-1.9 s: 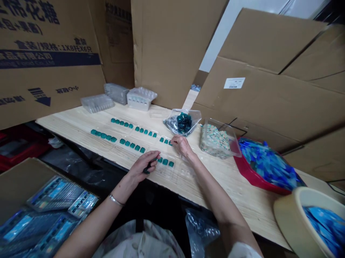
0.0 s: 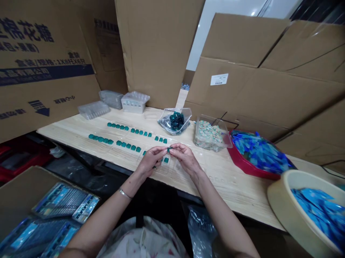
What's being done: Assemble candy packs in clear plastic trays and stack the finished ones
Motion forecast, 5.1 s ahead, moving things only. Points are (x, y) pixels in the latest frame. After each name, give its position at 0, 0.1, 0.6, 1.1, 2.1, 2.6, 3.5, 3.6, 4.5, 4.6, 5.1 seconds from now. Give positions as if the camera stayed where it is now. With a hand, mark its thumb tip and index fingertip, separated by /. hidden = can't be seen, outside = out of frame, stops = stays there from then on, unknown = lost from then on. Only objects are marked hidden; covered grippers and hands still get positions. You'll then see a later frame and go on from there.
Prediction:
teal wrapped candy: (169, 149) (168, 150) (167, 153) (166, 154) (170, 142) stops
teal wrapped candy: hidden hidden hidden hidden hidden hidden (168, 151) (168, 152) (174, 143) stops
handful of teal candies: (155, 165) (154, 165) (154, 166) (154, 166) (151, 158) (156, 154) (160, 162) (159, 162) (159, 158) (159, 157) hidden
left hand: (167, 151)/(168, 150) (167, 151)/(167, 150) (165, 152)/(164, 154) (164, 152)/(163, 154) (152, 145)/(153, 144) (155, 143)/(157, 143) (166, 152)/(167, 153) (167, 153)/(167, 154) (156, 147)/(160, 147) (156, 147)/(159, 145) (173, 155)/(174, 155)
right hand: (171, 151)/(171, 148) (171, 151)/(172, 149) (171, 154)/(172, 150) (166, 157)/(162, 154) (167, 144)/(167, 141) (158, 159)/(156, 158) (171, 152)/(169, 147) (168, 156)/(168, 152) (173, 144)/(172, 143) (170, 148)/(169, 146) (175, 158)/(174, 154)

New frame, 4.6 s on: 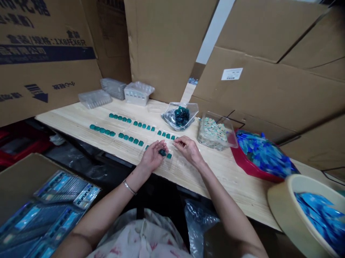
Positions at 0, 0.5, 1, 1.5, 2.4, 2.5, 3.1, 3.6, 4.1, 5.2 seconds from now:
teal wrapped candy: hidden (178, 151) (183, 165) (190, 143) (185, 142) stops
teal wrapped candy: hidden hidden hidden hidden hidden hidden (182, 156) (185, 156) (184, 159) (189, 144)
handful of teal candies: (162, 152) hidden hidden hidden (169, 156) (172, 156) hidden hidden hidden hidden
left hand: (160, 141)/(163, 140) (177, 151)/(179, 151) (179, 167)/(180, 168) (171, 166)/(172, 165) (168, 146)/(175, 148) (170, 146)/(178, 148) (182, 155)/(181, 156) (183, 159)/(182, 160) (182, 159)/(181, 159) (179, 159)/(180, 158)
right hand: (174, 143)/(173, 142) (180, 154)/(178, 150) (187, 169)/(184, 164) (191, 143)/(188, 141) (182, 151)/(180, 147) (177, 158)/(174, 153) (182, 161)/(185, 156) (185, 160)/(187, 156) (189, 160)/(190, 156) (189, 145)/(188, 144)

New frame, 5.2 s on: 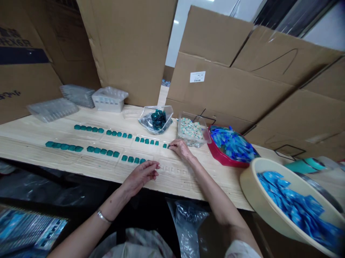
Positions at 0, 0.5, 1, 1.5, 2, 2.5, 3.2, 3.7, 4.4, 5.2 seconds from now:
teal wrapped candy: hidden hidden hidden hidden hidden hidden (181, 155) (174, 160) (173, 165) (173, 164)
handful of teal candies: hidden hidden hidden hidden (160, 118) (169, 137) (168, 163) stops
left hand: (156, 165)/(158, 164) (160, 125)/(161, 125) (164, 127)/(162, 119) (163, 128)/(163, 123) (166, 116)/(165, 113) (176, 135)/(173, 137) (175, 159)/(174, 160) (173, 162)/(171, 163) (174, 165)/(172, 165) (171, 165)/(171, 165)
right hand: (169, 148)/(168, 147) (174, 150)/(172, 147) (190, 183)/(185, 184) (191, 189)/(185, 189) (187, 189)/(181, 190) (185, 149)/(186, 141) (183, 160)/(183, 153) (174, 162)/(174, 159) (178, 165)/(174, 164) (177, 166)/(173, 165)

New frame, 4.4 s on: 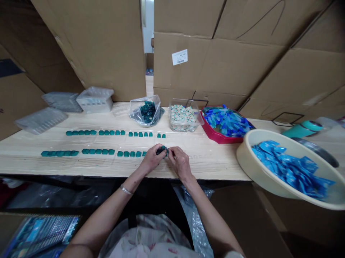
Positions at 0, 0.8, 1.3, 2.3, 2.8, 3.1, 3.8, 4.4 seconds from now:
teal wrapped candy: (167, 152) (166, 151) (166, 148) (170, 136) stops
handful of teal candies: (161, 150) (160, 151) (158, 150) (156, 145) (152, 148) (152, 148) (162, 145) (163, 144)
left hand: (167, 151)/(166, 152) (165, 152)/(165, 153) (164, 151)/(163, 153) (164, 145)/(162, 148) (157, 141)/(156, 143) (156, 136)/(158, 140) (168, 139)/(166, 143) (170, 143)/(169, 145)
right hand: (171, 151)/(167, 151) (170, 152)/(166, 152) (170, 151)/(166, 150) (171, 137)/(168, 135) (167, 136)/(167, 139) (165, 136)/(164, 135) (171, 138)/(170, 136) (171, 144)/(168, 146)

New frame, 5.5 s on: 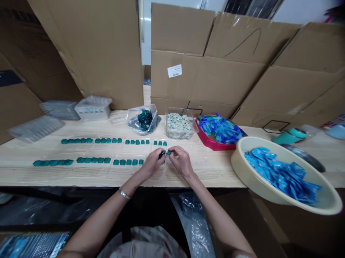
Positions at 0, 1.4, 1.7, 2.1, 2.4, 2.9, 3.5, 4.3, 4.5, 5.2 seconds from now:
teal wrapped candy: (169, 153) (170, 144) stops
teal wrapped candy: hidden hidden hidden hidden (167, 148) (167, 151) (167, 152) (174, 144) stops
handful of teal candies: (162, 154) (153, 153) (152, 156) (156, 152) (156, 156) (157, 161) (157, 162) (158, 162) (157, 161) (161, 160)
left hand: (166, 154)/(166, 157) (160, 152)/(160, 156) (158, 149)/(159, 152) (163, 151)/(163, 153) (163, 150)/(163, 152) (166, 151)/(167, 154) (165, 152)/(166, 154) (166, 153)/(166, 154) (164, 152)/(164, 153) (168, 149)/(170, 149)
right hand: (170, 154)/(167, 150) (170, 143)/(167, 143) (169, 145)/(168, 148) (161, 149)/(161, 147) (169, 146)/(169, 146) (170, 151)/(169, 148) (169, 151)/(169, 149) (174, 143)/(175, 142) (174, 145)/(173, 144) (170, 153)/(168, 151)

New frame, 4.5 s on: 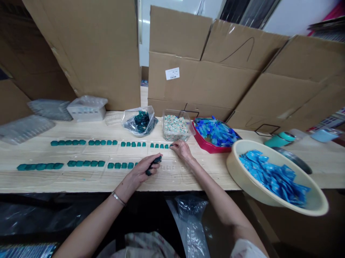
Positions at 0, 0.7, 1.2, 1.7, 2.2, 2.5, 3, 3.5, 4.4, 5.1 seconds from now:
teal wrapped candy: hidden (164, 155) (172, 150) (171, 152) (172, 154) (181, 152) (179, 147) (179, 147) hidden (180, 148)
handful of teal candies: (154, 164) (158, 163) (161, 163) (163, 156) (165, 156) (164, 158) (167, 154) (161, 158) (163, 162) (165, 156)
left hand: (161, 155)/(161, 156) (165, 151)/(167, 152) (169, 152)/(169, 154) (168, 155)/(169, 155) (169, 156)/(170, 157) (170, 156)/(171, 155) (176, 150)/(175, 150) (171, 153)/(171, 154) (170, 149)/(171, 153) (174, 153)/(172, 153)
right hand: (170, 147)/(170, 146) (167, 156)/(165, 153) (175, 151)/(174, 149) (171, 155)/(171, 150) (176, 152)/(172, 150) (183, 154)/(182, 150) (183, 150)/(180, 145) (181, 148)/(177, 147) (175, 153)/(174, 149) (177, 151)/(176, 150)

